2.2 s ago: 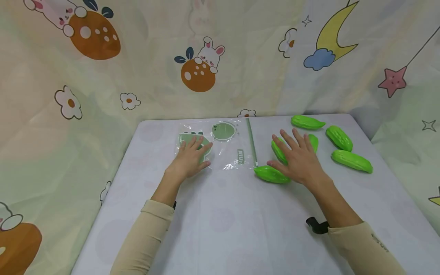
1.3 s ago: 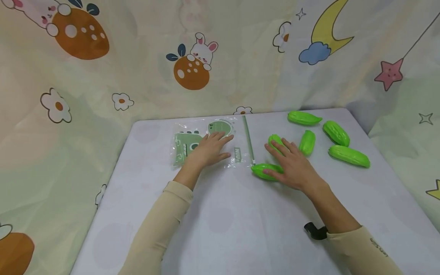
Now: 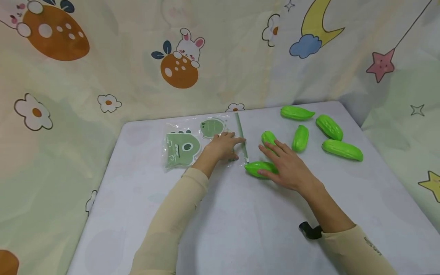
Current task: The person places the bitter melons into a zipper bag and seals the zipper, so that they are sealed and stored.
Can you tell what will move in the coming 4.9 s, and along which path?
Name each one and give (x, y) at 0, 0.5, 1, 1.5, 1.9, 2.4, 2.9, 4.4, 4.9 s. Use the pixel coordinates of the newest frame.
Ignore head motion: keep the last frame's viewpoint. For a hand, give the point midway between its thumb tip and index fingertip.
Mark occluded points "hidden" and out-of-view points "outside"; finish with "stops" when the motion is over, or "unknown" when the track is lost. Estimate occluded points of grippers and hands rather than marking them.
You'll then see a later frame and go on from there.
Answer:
clear zipper bag with green dinosaur print: (205, 141) (203, 142) (199, 144) (199, 144) (197, 145) (198, 149) stops
left hand: (244, 150) (243, 154) (240, 155) (237, 156) (231, 160) (233, 164) (233, 166) (230, 163) (226, 163)
right hand: (261, 161) (262, 161) (259, 161) (254, 160) (246, 156) (243, 151) (240, 151) (235, 154) (236, 154)

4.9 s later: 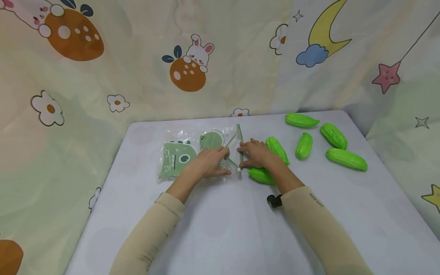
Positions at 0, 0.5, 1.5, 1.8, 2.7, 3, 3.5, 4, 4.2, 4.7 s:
green toy bitter melon: (263, 176) (263, 176) (263, 176) (263, 176) (263, 176) (268, 175) (266, 175) (261, 162) (259, 158) (253, 155)
right hand: (240, 158) (240, 158) (249, 150) (252, 158) (271, 177) (272, 180) (272, 179) (268, 167) (265, 163) (259, 159)

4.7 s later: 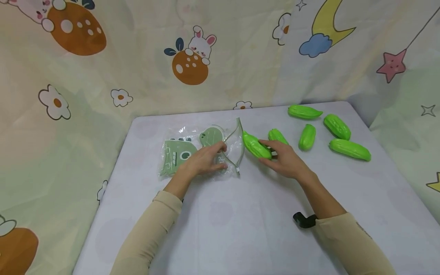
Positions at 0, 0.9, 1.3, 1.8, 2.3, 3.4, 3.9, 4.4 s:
green toy bitter melon: (256, 147) (249, 141) (247, 140) (244, 139) (240, 136) (232, 134) (230, 135) (226, 139)
right hand: (262, 151) (254, 145) (251, 144) (249, 141) (246, 136) (240, 136) (239, 136) (247, 133)

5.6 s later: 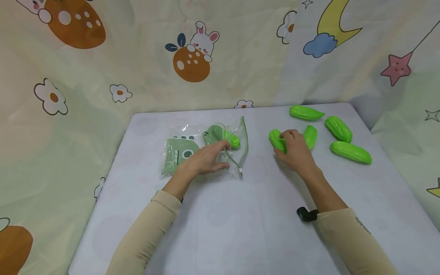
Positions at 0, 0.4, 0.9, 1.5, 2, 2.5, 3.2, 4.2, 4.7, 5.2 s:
green toy bitter melon: (280, 142) (280, 142) (279, 143) (274, 140) (270, 134) (265, 133) (255, 135) (247, 140) (244, 139) (241, 138)
right hand: (281, 144) (283, 145) (281, 150) (279, 146) (275, 140) (270, 140) (261, 140) (253, 143) (252, 142) (250, 141)

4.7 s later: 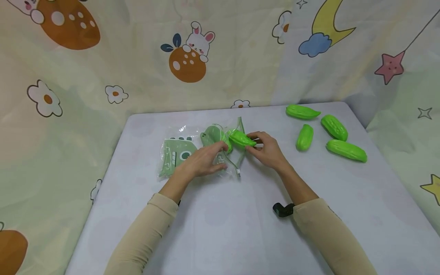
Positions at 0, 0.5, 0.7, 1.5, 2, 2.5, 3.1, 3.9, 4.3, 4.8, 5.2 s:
green toy bitter melon: (241, 139) (238, 137) (237, 136) (231, 136) (227, 136) (226, 137) (225, 139) stops
right hand: (249, 142) (246, 141) (245, 140) (239, 138) (236, 138) (235, 139) (236, 143) (265, 127) (275, 128) (288, 130) (297, 129)

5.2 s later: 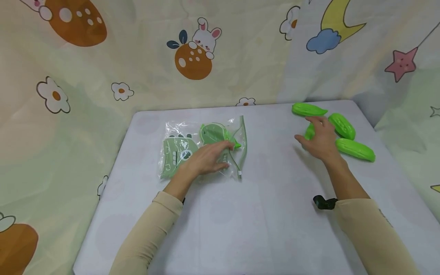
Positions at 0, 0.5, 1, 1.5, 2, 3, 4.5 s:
green toy bitter melon: (311, 134) (311, 134) (308, 136) (301, 135) (283, 132) (252, 142) (239, 140)
right hand: (304, 127) (312, 132) (306, 136) (304, 135) (290, 136) (261, 145) (245, 143)

